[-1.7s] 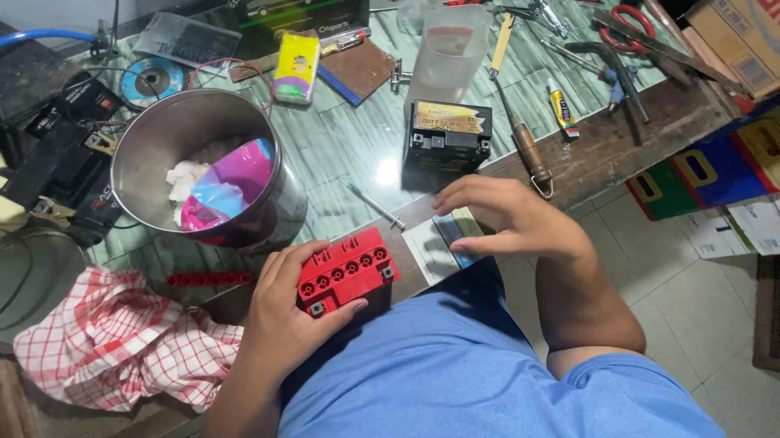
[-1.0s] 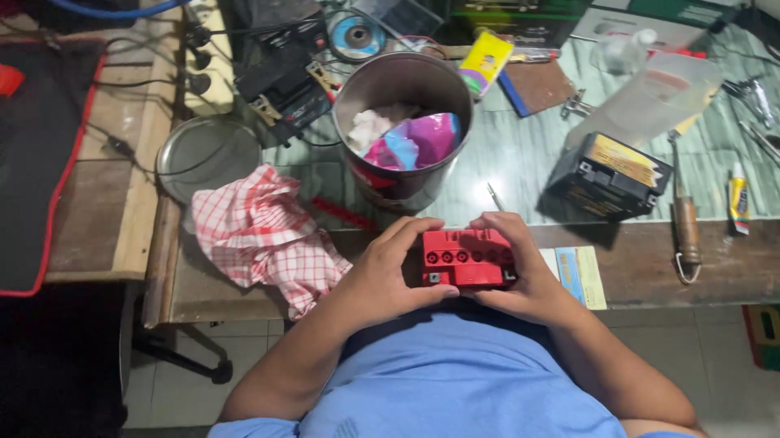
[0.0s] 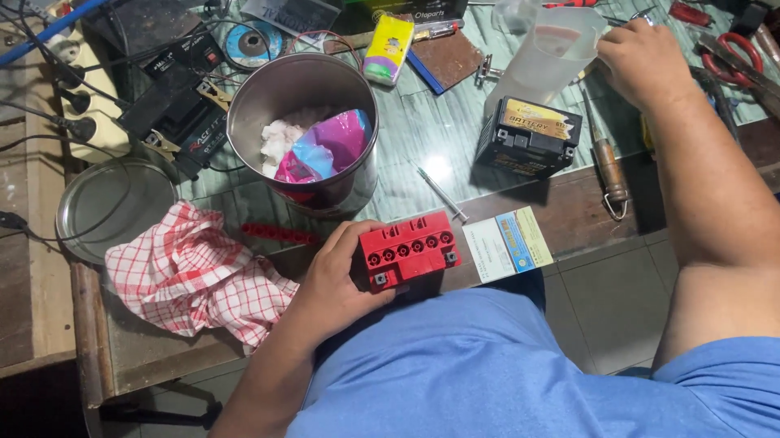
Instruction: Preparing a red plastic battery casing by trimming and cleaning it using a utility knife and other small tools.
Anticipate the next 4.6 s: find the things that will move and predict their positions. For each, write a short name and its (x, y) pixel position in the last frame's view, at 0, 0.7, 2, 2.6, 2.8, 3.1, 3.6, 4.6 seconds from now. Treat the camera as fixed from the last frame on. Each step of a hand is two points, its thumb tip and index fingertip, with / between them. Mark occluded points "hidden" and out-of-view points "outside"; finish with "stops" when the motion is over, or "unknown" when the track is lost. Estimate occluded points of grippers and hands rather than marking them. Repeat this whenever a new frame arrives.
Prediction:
red utility knife: hidden hidden hidden outside outside outside outside (417, 282)
yellow box cutter: (590, 67) (582, 176) (568, 184) (597, 132) (577, 153) stops
left hand: (394, 294)/(383, 229) (393, 293)/(379, 229) (392, 293)/(372, 218) (134, 264)/(110, 256) outside outside outside (401, 329)/(390, 351)
right hand: (610, 68)/(602, 51) (602, 189)/(583, 129) (620, 167)/(626, 123) (641, 146)/(635, 119) (627, 129)/(624, 109) (638, 147)/(633, 119) (518, 219)/(516, 216) (424, 318)/(407, 301)

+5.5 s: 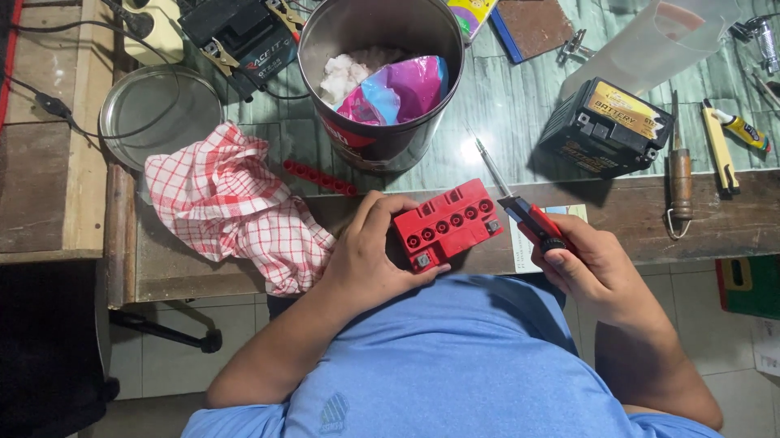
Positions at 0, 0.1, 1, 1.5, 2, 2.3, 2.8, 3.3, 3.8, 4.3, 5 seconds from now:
red-topped battery casing: (446, 225) (443, 225) (442, 230) (442, 230) (433, 210) (433, 210) (440, 217) (445, 223) stops
red utility knife: (540, 231) (534, 230) (524, 240) (521, 239) (535, 248) (523, 241) (524, 248) (521, 255) stops
left hand: (447, 271)/(412, 204) (445, 270)/(405, 209) (430, 287)/(425, 198) (439, 282)/(431, 190) (433, 260)/(413, 182) (435, 262)/(415, 183) (437, 269)/(421, 190) (440, 271)/(428, 192) (445, 274)/(430, 193) stops
right hand: (551, 252)/(529, 229) (545, 252)/(524, 229) (543, 258)/(512, 248) (535, 253)/(502, 241) (532, 260)/(524, 224) (523, 251)/(518, 216) (530, 256)/(524, 222) (523, 268)/(522, 232) (530, 268)/(523, 221) (552, 264)/(532, 232) (559, 253)/(531, 232)

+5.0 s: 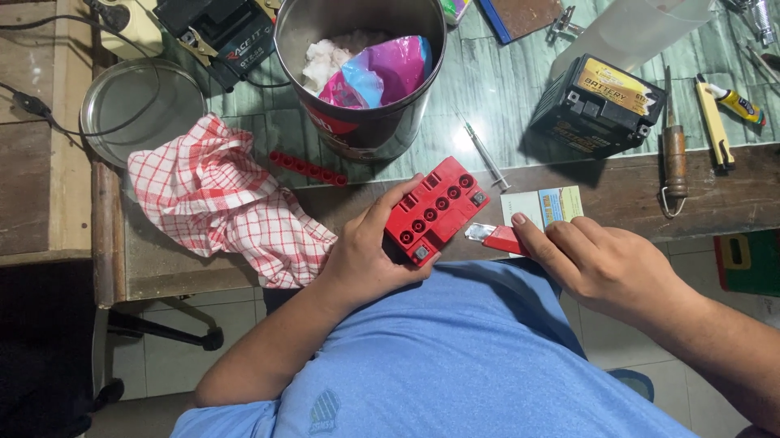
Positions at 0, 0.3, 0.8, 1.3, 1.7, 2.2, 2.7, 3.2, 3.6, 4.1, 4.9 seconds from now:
red utility knife: (511, 241) (515, 242) (516, 241) (522, 242) (553, 251) (487, 208) (480, 223) (471, 248) (471, 259) (482, 280) (484, 280)
left hand: (434, 264)/(417, 181) (434, 264)/(417, 180) (435, 262)/(417, 181) (435, 261)/(416, 181) (436, 269)/(416, 177) (437, 265)/(408, 181) (472, 255)/(460, 215) (459, 254)/(455, 225) (451, 262)/(452, 242) (454, 258)/(453, 246) (453, 259)/(444, 261)
right hand: (551, 237)/(521, 217) (550, 237)/(524, 219) (563, 230)/(527, 219) (559, 232)/(533, 219) (560, 275)/(530, 247) (500, 228)/(471, 229) (487, 265)/(474, 195) (477, 278)/(443, 220) (481, 286)/(441, 248) (497, 288)/(449, 267) (499, 288)/(449, 262)

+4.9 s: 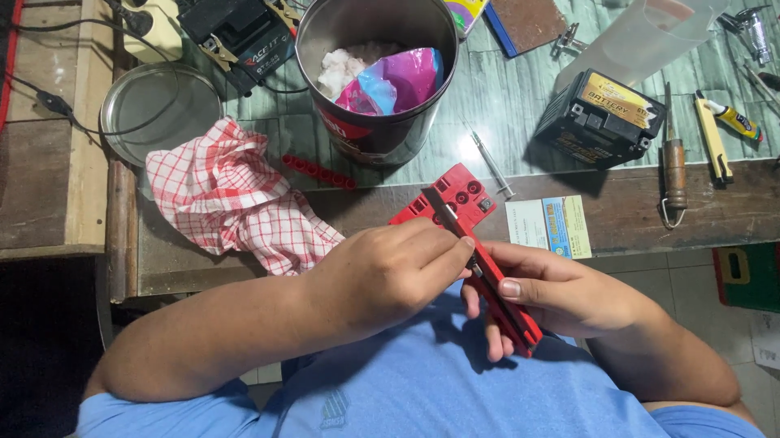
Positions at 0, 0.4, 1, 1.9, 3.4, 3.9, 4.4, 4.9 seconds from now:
red utility knife: (491, 280) (535, 253) (537, 248) (536, 245) (561, 290) (548, 289) (543, 294) (531, 292)
left hand: (462, 259)/(453, 260) (462, 276)/(425, 166) (453, 268)/(433, 179) (451, 266)/(434, 179) (434, 267)/(448, 184) stops
right hand: (505, 288)/(456, 264) (535, 264)/(520, 225) (534, 262)/(525, 225) (531, 257)/(524, 222) (517, 290)/(524, 298) (486, 253)/(486, 284) (474, 248)/(479, 285) (473, 249)/(479, 287)

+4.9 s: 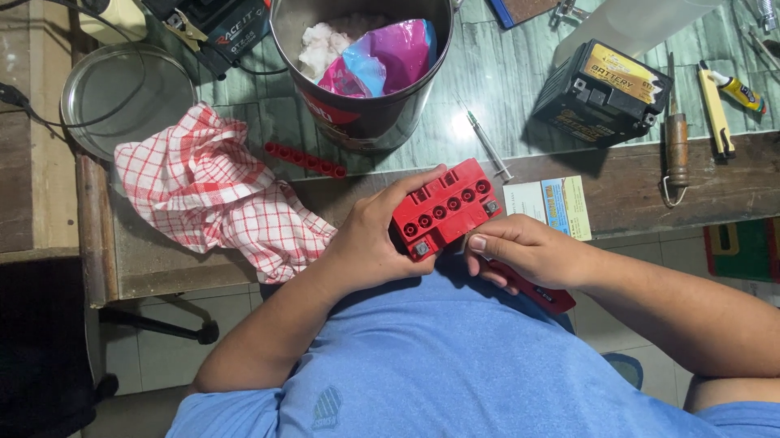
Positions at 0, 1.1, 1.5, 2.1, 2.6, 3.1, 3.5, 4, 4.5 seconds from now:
red utility knife: (530, 283) (534, 286) (542, 290) (539, 279) (533, 260) (527, 248) (563, 215) (602, 178) (608, 176)
left hand: (435, 260)/(439, 170) (435, 259)/(439, 170) (436, 261)/(438, 172) (435, 258)/(437, 169) (436, 247)/(429, 175) (434, 248)/(425, 177) (435, 248)/(424, 167) (438, 251)/(424, 163) (444, 259)/(436, 168)
right hand: (470, 240)/(476, 279) (471, 243)/(476, 278) (460, 245)/(477, 276) (489, 240)/(492, 275) (515, 226)/(488, 248) (511, 238)/(485, 244) (555, 197)/(544, 137) (554, 173)/(537, 136) (551, 167)/(535, 147)

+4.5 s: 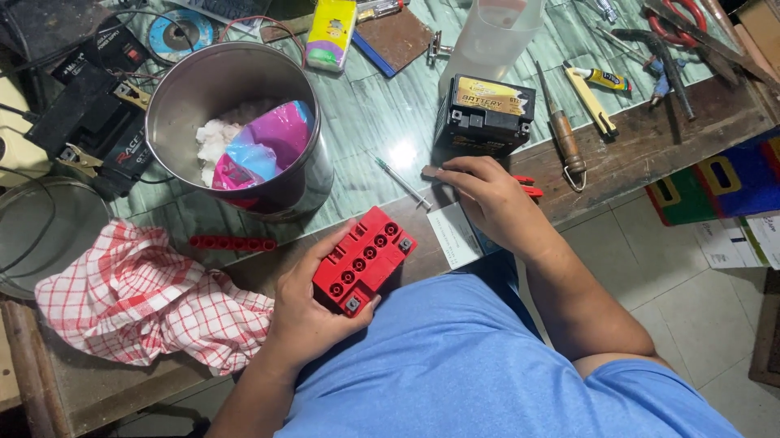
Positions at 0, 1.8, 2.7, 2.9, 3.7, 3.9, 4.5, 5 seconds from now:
red-topped battery casing: (363, 262) (354, 265) (341, 249) (341, 250) (343, 250) (344, 252) (349, 257) (349, 257)
red utility knife: (506, 184) (451, 191) stops
long flat metal blade: (719, 47) hidden (467, 226) (469, 225) (471, 231) (475, 233) (477, 237) (478, 241)
left hand: (378, 303)/(345, 222) (370, 308)/(334, 231) (359, 292)/(318, 225) (360, 292)/(317, 224) (360, 296)/(319, 226) (362, 299)/(322, 226) (365, 304)/(328, 229) (367, 304)/(328, 228)

